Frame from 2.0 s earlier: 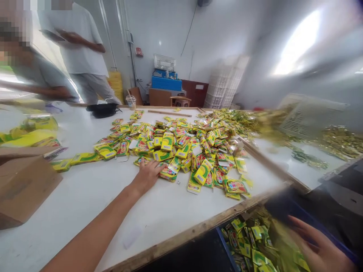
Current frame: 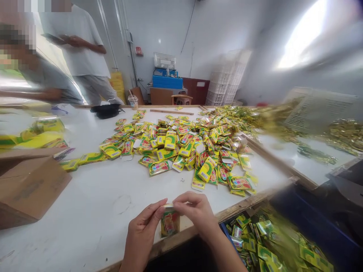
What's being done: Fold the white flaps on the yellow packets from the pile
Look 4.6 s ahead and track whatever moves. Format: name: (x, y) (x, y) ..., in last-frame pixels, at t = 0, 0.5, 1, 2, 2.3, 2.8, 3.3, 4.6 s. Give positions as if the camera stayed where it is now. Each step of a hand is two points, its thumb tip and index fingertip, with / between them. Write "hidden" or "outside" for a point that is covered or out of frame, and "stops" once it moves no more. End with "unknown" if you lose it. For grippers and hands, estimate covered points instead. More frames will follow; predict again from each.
yellow crayon packet: (160, 168) (160, 168) (160, 168) (163, 177) (172, 216) (173, 218) (173, 218) (180, 218)
left hand: (166, 209)/(166, 200) (169, 211)/(172, 208) (169, 220)/(175, 207) (168, 184)/(163, 168) (181, 218)/(168, 198) (164, 208)/(163, 201) (167, 204)/(166, 194) (174, 208)/(177, 211)
right hand: (175, 203)/(175, 204) (180, 208)/(177, 206) (178, 220)/(173, 214) (245, 213)/(242, 211) (178, 206)/(179, 200) (182, 203)/(177, 202) (176, 203)/(176, 200) (185, 211)/(181, 212)

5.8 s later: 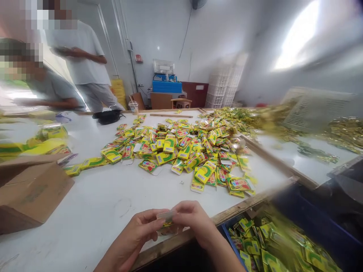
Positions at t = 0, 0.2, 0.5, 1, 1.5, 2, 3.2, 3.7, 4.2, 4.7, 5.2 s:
yellow crayon packet: (167, 223) (167, 215) (165, 218) (164, 221) (165, 220) (166, 220) (190, 207) hidden hidden hidden hidden
yellow crayon packet: (205, 172) (205, 172) (205, 172) (205, 172) (205, 172) (205, 172) (205, 172) (199, 164) (168, 216) (166, 224) (167, 219)
left hand: (165, 218)/(171, 214) (165, 201)/(167, 197) (164, 199)/(166, 194) (162, 210)/(163, 202) (162, 215)/(162, 202) (163, 217)/(166, 206) (172, 193)/(175, 185) (205, 174)/(203, 163) (164, 212)/(168, 200) (164, 216)/(167, 216) (164, 204)/(169, 198)
right hand: (171, 216)/(171, 219) (173, 199)/(168, 197) (169, 198)/(169, 198) (169, 212)/(167, 204) (174, 204)/(168, 206) (175, 213)/(176, 214) (203, 201)/(202, 198) (233, 202)/(230, 194) (177, 205)/(175, 208) (178, 213)/(174, 216) (175, 213)/(173, 208)

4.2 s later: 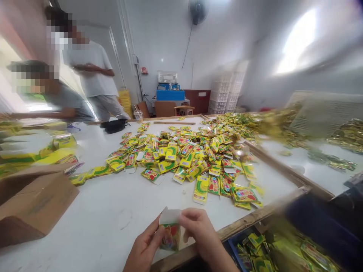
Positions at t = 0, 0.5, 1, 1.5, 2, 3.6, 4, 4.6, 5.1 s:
yellow crayon packet: (170, 230) (167, 239) (168, 233) (164, 238) (164, 238) (241, 225) hidden hidden hidden
yellow crayon packet: (150, 175) (150, 175) (150, 175) (150, 175) (150, 175) (149, 175) (157, 185) (184, 227) (188, 229)
left hand: (165, 225)/(170, 212) (165, 229)/(169, 229) (166, 216)/(171, 210) (161, 223)/(166, 215) (162, 220)/(165, 213) (160, 185)/(162, 180) (165, 188)/(162, 182) (181, 226)/(178, 208) (179, 217)/(178, 214)
right hand: (179, 218)/(178, 221) (180, 227)/(176, 230) (177, 227)/(175, 220) (171, 226)/(165, 221) (163, 218)/(165, 217) (245, 219)/(244, 212) (226, 226)/(223, 218) (188, 217)/(190, 207) (194, 214)/(191, 217)

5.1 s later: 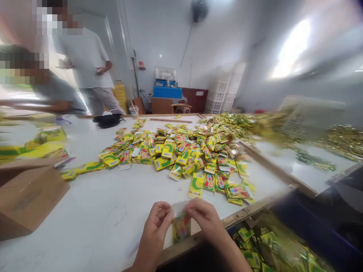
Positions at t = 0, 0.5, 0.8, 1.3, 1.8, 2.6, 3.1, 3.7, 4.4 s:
yellow crayon packet: (181, 224) (186, 226) (186, 224) (185, 222) (187, 223) (218, 207) hidden hidden hidden
yellow crayon packet: (164, 162) (164, 162) (164, 162) (164, 162) (164, 162) (164, 162) (164, 173) (162, 232) (161, 231)
left hand: (174, 212)/(172, 210) (178, 211)/(181, 207) (180, 212)/(182, 205) (179, 214)/(182, 212) (181, 224)/(184, 209) (179, 202)/(182, 189) (169, 179)/(168, 175) (159, 222)/(167, 209) (158, 215)/(160, 206)
right hand: (189, 210)/(185, 213) (187, 204)/(183, 205) (185, 206)/(185, 204) (187, 205)/(186, 206) (189, 216)/(186, 211) (229, 209)/(226, 207) (230, 222)/(226, 217) (168, 224)/(163, 221) (166, 214)/(165, 209)

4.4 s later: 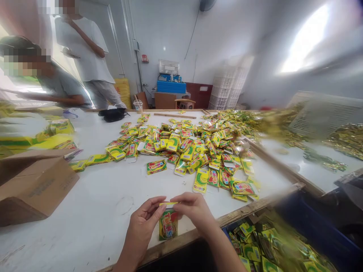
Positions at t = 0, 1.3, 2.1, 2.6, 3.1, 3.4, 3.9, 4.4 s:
yellow crayon packet: (157, 166) (166, 172) (174, 220) (174, 221) (170, 227) (169, 224) (200, 211) hidden
yellow crayon packet: (201, 180) (201, 180) (201, 180) (201, 180) (201, 180) (201, 180) (201, 180) (195, 191)
left hand: (165, 207)/(166, 198) (168, 174)/(169, 172) (169, 206)/(173, 200) (162, 208)/(162, 199) (163, 219)/(169, 208) (162, 224)/(168, 208) (181, 209)/(187, 197) (197, 198)/(200, 194)
right hand: (173, 206)/(171, 201) (258, 217)/(256, 211) (181, 207)/(179, 205) (175, 204)/(171, 201) (174, 211)/(172, 210) (177, 217)/(173, 211) (214, 214)/(209, 211) (232, 217)/(227, 199)

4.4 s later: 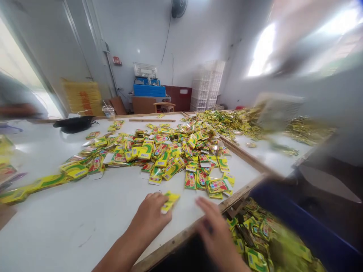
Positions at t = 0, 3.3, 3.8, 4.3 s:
yellow crayon packet: hidden outside (3, 196) (130, 194)
left hand: (169, 209)/(173, 204) (142, 239)/(140, 209) (76, 173)/(67, 171) (137, 213)/(136, 204)

